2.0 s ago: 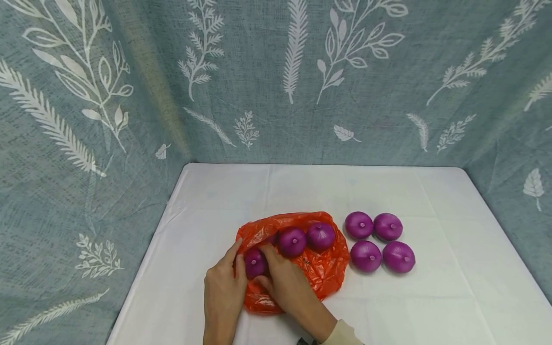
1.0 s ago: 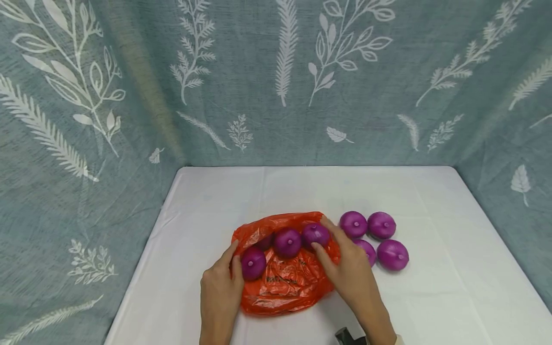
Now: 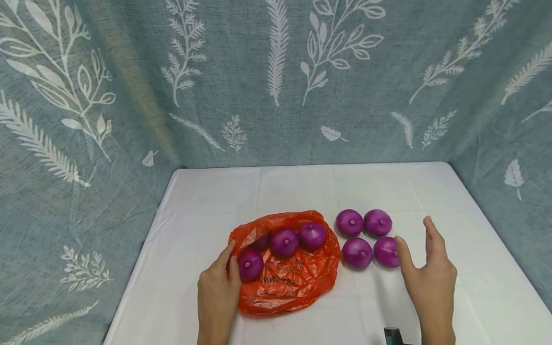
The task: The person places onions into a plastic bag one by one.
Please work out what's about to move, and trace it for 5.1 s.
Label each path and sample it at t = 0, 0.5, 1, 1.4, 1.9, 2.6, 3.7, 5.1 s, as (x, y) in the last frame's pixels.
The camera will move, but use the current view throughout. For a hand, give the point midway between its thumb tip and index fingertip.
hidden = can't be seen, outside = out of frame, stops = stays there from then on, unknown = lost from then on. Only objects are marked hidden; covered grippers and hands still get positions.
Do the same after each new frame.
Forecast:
purple onion: (388, 252) (388, 252) (388, 252) (388, 252) (389, 253) (389, 252) (392, 239) (296, 258)
right hand: (397, 226) (395, 236) (384, 241) (379, 244) (377, 246) (375, 246) (378, 236) (285, 254)

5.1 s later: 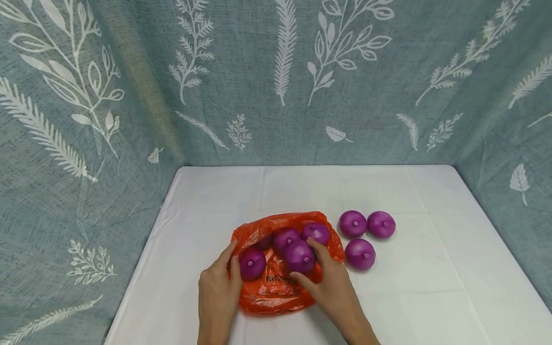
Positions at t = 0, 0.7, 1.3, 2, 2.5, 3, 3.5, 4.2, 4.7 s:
purple onion: (299, 258) (289, 262) (284, 262) stops
right hand: (289, 253) (277, 258) (272, 256) (270, 257) (271, 258) (278, 255) (311, 235) (383, 209) (385, 210)

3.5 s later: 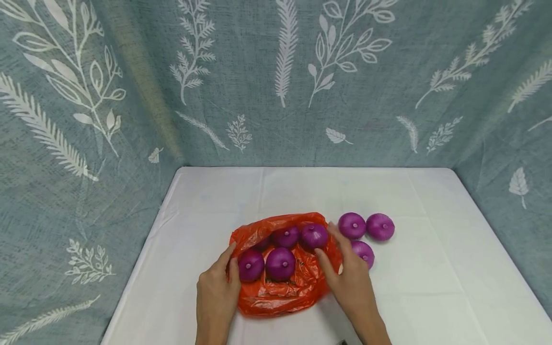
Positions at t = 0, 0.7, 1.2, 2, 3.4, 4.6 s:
purple onion: (379, 227) (379, 227) (379, 227) (379, 227) (380, 221) (314, 257)
right hand: (310, 236) (383, 211) (385, 212) (369, 222) (366, 220) (300, 252)

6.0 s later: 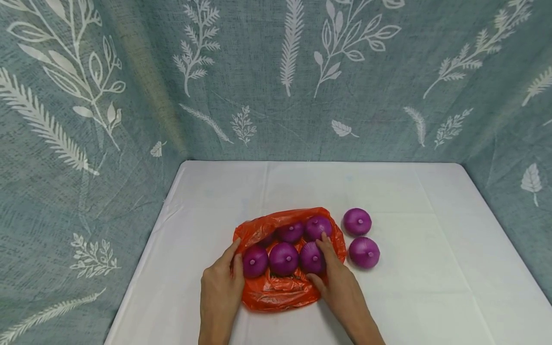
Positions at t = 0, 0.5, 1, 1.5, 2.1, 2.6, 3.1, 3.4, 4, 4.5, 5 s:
purple onion: (364, 252) (364, 252) (364, 252) (364, 252) (364, 252) (365, 253) (364, 252) (365, 252) (349, 248) (317, 259) (282, 274)
right hand: (300, 254) (300, 255) (311, 244) (343, 238) (353, 243) (351, 249) (351, 250) (351, 249) (335, 247) (305, 258) (271, 273)

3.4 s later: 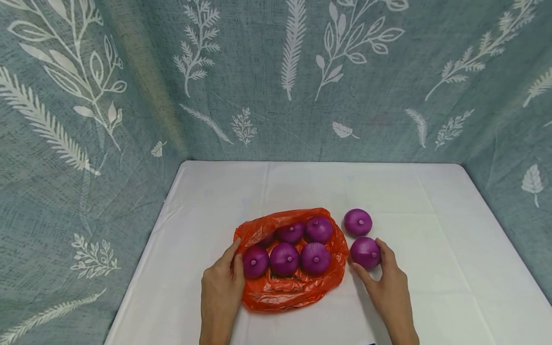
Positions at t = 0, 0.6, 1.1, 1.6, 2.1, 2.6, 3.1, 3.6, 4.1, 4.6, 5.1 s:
purple onion: (366, 253) (350, 249) (318, 261) (282, 276) (272, 285) (267, 288) stops
right hand: (351, 250) (336, 249) (306, 259) (271, 274) (259, 281) (253, 284) (252, 286) (253, 287) (266, 273) (287, 251) (319, 228)

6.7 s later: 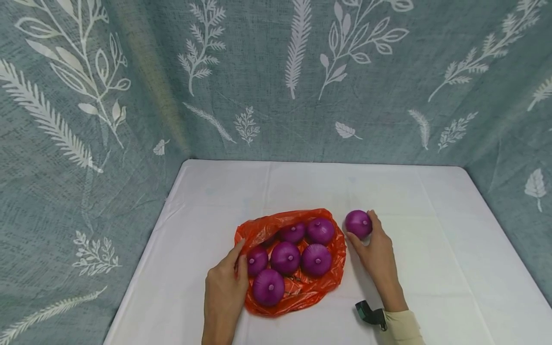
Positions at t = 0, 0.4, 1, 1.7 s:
purple onion: (359, 224) (358, 223) (341, 227) (300, 277)
right hand: (346, 222) (344, 222) (327, 227) (286, 275)

